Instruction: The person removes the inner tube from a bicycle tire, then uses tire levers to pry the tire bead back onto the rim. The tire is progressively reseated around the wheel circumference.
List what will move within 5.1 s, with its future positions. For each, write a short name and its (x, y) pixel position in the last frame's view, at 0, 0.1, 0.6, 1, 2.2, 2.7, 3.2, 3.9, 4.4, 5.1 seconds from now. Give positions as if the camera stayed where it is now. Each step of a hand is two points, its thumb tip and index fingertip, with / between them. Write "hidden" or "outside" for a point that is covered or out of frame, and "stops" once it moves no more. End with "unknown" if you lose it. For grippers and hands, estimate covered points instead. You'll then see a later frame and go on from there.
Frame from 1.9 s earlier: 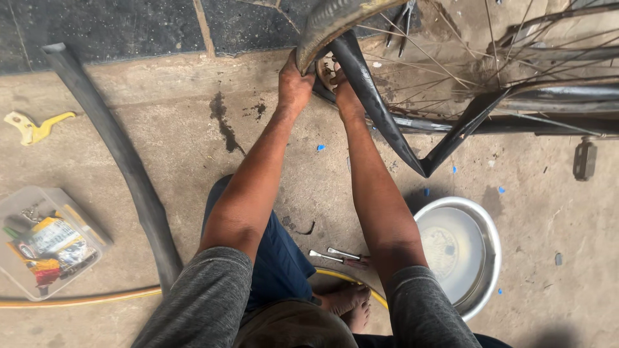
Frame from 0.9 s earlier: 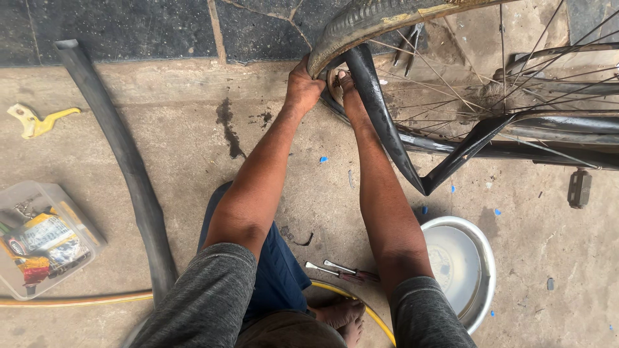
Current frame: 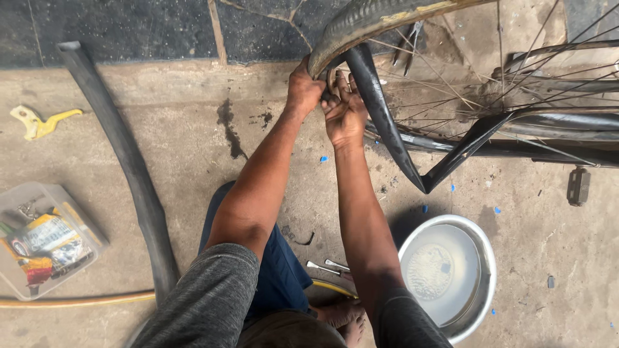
spoked bicycle wheel with tire: (455, 77) (457, 75) (435, 78) (470, 66) hidden (401, 113) (396, 119) (422, 117) (381, 109) (395, 107)
black bicycle inner tube: (414, 176) (415, 176) (404, 172) (404, 173) (422, 164) (429, 159) (421, 161) (441, 159) (413, 161) (427, 163)
left hand: (326, 76)/(325, 42) (331, 71)/(330, 30) (328, 75)/(330, 43) (326, 105)/(324, 74) unknown
right hand: (348, 93)/(351, 75) (352, 93)/(358, 72) (421, 151)/(415, 151) (462, 133)/(462, 124) (413, 145)/(433, 129) (338, 117)/(368, 98) (307, 127)/(324, 110) (319, 84)/(323, 28) (339, 152)/(344, 122) (320, 119)/(322, 91)

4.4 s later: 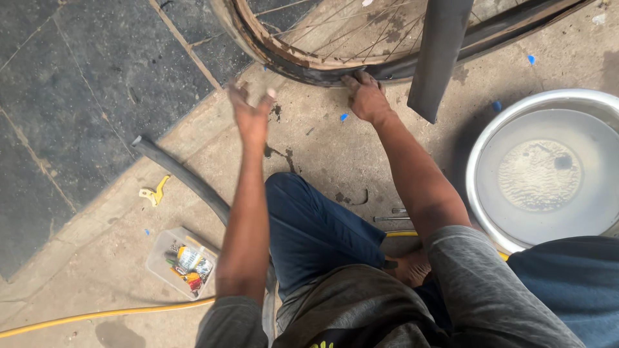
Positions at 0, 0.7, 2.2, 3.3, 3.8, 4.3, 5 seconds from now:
spoked bicycle wheel with tire: (368, 34) (365, 27) outside hidden hidden (348, 33) outside
black bicycle inner tube: (435, 63) (445, 58) (497, 71) hidden hidden (405, 34) outside
left hand: (278, 85)/(223, 70) (270, 38)/(262, 18) outside unknown
right hand: (349, 103)/(339, 72) (308, 86)/(295, 60) (258, 85)/(262, 65) unknown

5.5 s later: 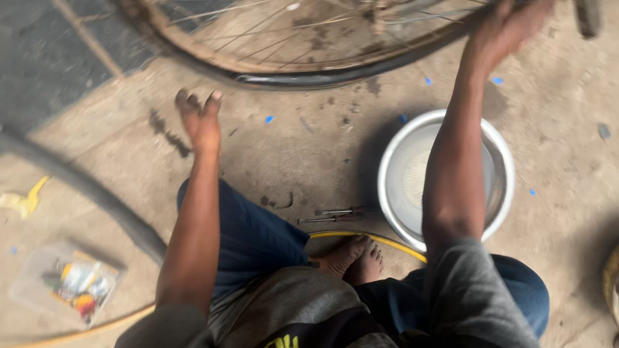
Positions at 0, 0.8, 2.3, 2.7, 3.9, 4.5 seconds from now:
spoked bicycle wheel with tire: (309, 34) outside outside outside (284, 54) (302, 28)
black bicycle inner tube: (358, 70) (418, 3) (323, 88) (348, 74) (321, 80) (336, 74)
left hand: (219, 93)/(183, 83) (232, 59)/(213, 65) (201, 78)/(166, 66) (172, 11)/outside (209, 69)/(165, 57) (208, 62)/(172, 34)
right hand: (514, 0)/outside (239, 90)/(233, 71) outside (350, 76)/(361, 70) (283, 88)/(281, 75) (214, 95)/(208, 81)

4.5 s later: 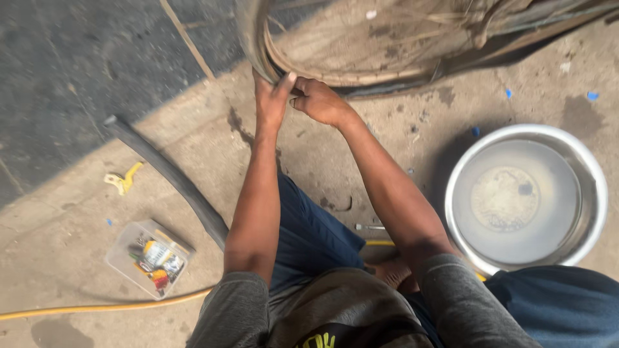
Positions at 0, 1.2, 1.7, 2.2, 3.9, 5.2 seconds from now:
spoked bicycle wheel with tire: (387, 39) outside outside outside (415, 24) hidden
black bicycle inner tube: (416, 85) (489, 65) (485, 68) (485, 75) (462, 76) (418, 74)
right hand: (294, 101)/(288, 87) outside outside outside outside (431, 37)/(434, 45)

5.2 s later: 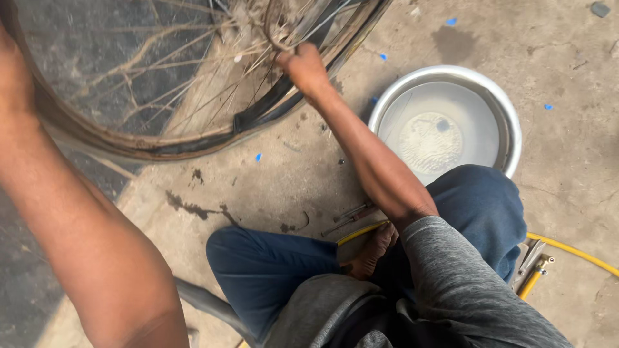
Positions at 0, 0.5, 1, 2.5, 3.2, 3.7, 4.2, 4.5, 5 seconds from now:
spoked bicycle wheel with tire: hidden hidden hidden (244, 35) (237, 22) (244, 27) (250, 3) outside (231, 0)
black bicycle inner tube: (285, 87) (293, 90) (333, 103) (327, 86) (329, 89) (325, 98) (355, 62) (352, 65) (327, 89)
right hand: (276, 54)/(288, 57) (306, 49)/(309, 54) (329, 91)/(346, 86) (178, 148)/(159, 138) (107, 102)/(97, 64) (71, 107)/(78, 89) (265, 81)/(265, 79) (284, 60)/(286, 65) (270, 53)/(271, 61)

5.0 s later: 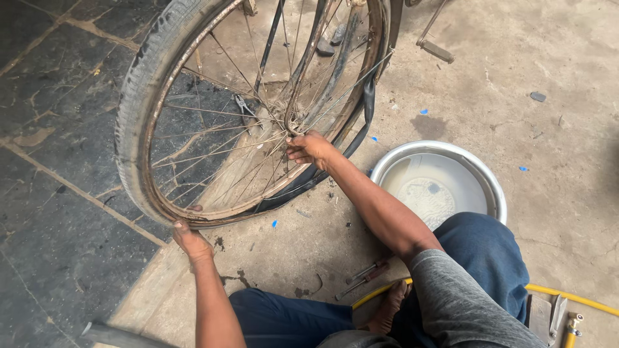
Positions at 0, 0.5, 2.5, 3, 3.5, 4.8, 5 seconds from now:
spoked bicycle wheel with tire: (261, 106) (290, 108) (259, 192) (279, 169) (278, 140) (285, 92) (287, 91)
black bicycle inner tube: (334, 162) (322, 190) (283, 216) (304, 193) (300, 189) (281, 214) (281, 214)
left hand: (176, 221)/(184, 204) (189, 127)/(155, 144) unknown
right hand: (288, 140)/(288, 146) (306, 137)/(308, 143) (201, 236)/(206, 212) (207, 227)/(202, 223) (206, 197)/(177, 184) (207, 122)/(178, 114) (207, 123)/(182, 119)

